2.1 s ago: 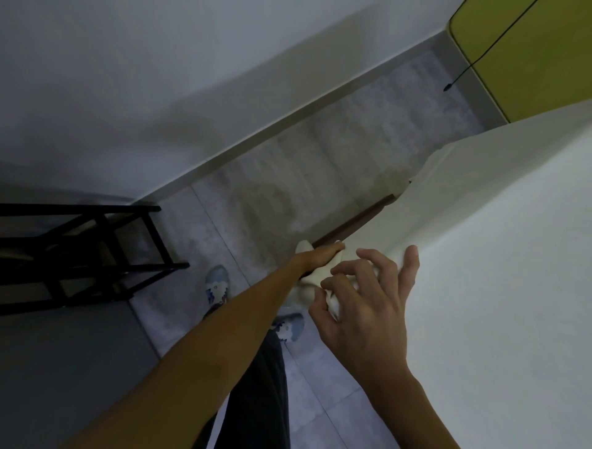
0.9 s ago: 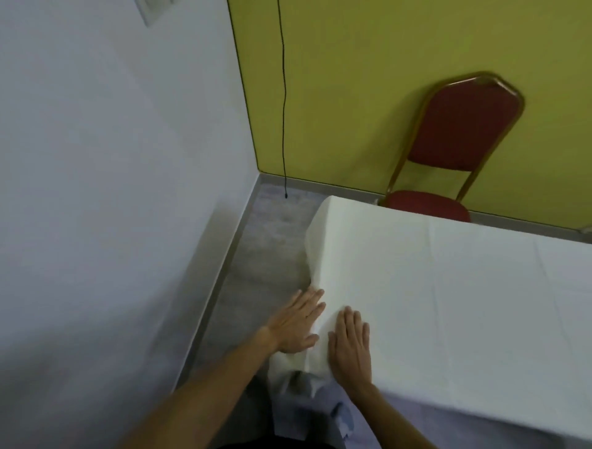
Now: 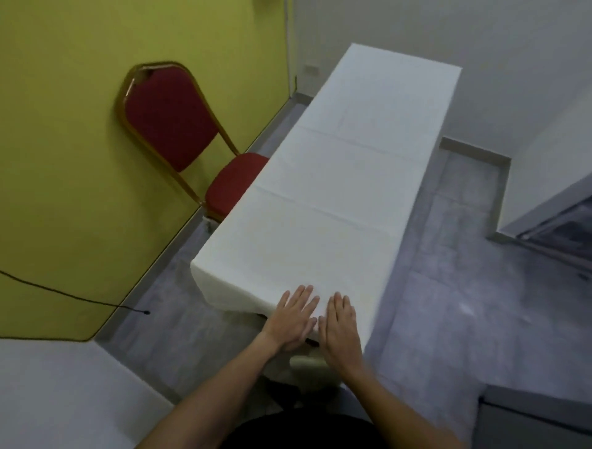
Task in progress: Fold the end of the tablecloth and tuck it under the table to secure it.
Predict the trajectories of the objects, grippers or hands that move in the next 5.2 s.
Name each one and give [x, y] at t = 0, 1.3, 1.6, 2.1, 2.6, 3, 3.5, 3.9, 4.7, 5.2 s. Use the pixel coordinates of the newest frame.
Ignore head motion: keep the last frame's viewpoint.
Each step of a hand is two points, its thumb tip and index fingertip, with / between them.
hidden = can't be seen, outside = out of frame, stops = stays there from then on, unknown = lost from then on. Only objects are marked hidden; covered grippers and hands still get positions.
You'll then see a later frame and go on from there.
white tablecloth: [338, 185] [293, 177] [286, 175] [273, 189] [273, 196] [272, 195] [272, 195] [271, 191] [268, 218] [272, 231]
left hand: [315, 315]/[316, 293] [205, 276]/[216, 246] [186, 277]/[188, 247] [196, 268]/[194, 265] [187, 272]/[189, 265] [192, 273]/[190, 266] [178, 272]/[178, 269] [172, 282]/[179, 277] [185, 292]/[185, 287] [196, 304]/[195, 299]
right hand: [325, 316]/[335, 295] [232, 279]/[249, 259] [216, 277]/[236, 253] [199, 274]/[203, 257] [198, 275]/[201, 259] [192, 270]/[201, 261] [192, 268]/[201, 260] [187, 267]/[200, 259] [189, 268]/[200, 260] [196, 272]/[198, 259]

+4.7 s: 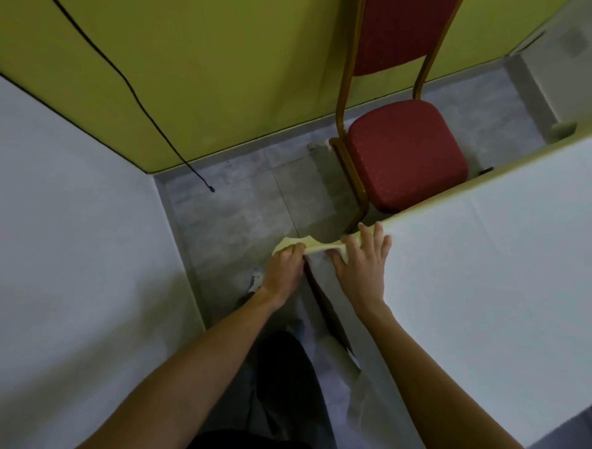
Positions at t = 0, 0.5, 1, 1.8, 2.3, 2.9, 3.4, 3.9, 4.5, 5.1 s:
white tablecloth: [490, 287] [486, 295] [487, 291] [494, 284] [484, 278] [457, 267] [462, 263] [461, 262] [465, 263] [460, 265]
left hand: [301, 260]/[303, 252] [303, 280]/[302, 268] [342, 297]/[339, 285] [342, 256]/[336, 241] [330, 272]/[314, 261] [322, 259]/[310, 251] [329, 246]/[321, 231] [342, 256]/[333, 236] [305, 265]/[298, 251] [324, 252]/[324, 238]
right hand: [333, 248]/[345, 243] [333, 254]/[345, 241] [333, 262]/[343, 239] [341, 271]/[354, 227] [336, 249]/[335, 243] [337, 246]/[333, 237] [338, 246]/[334, 232] [338, 245]/[333, 227] stops

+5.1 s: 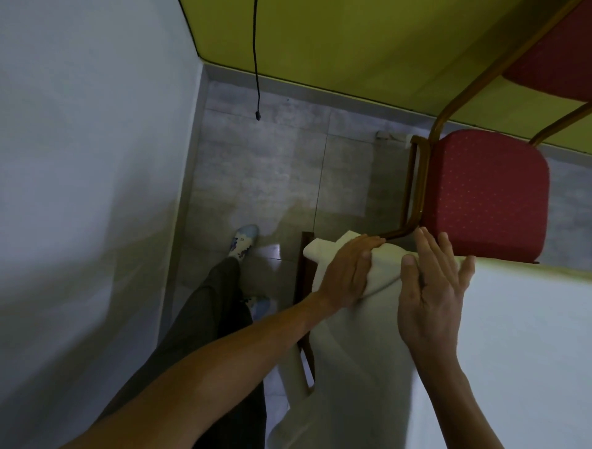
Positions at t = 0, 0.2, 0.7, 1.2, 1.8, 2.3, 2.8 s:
white tablecloth: [504, 356] [507, 359] [542, 407] outside outside stops
left hand: [367, 253]/[375, 237] [344, 256]/[346, 243] [427, 252]/[427, 257] [437, 354]/[448, 312] outside [478, 398]/[520, 387] [522, 353]/[549, 316]
right hand: [413, 256]/[416, 230] [413, 257]/[416, 231] [411, 260]/[461, 244] [447, 393]/[480, 375] outside [484, 424]/[507, 439] outside

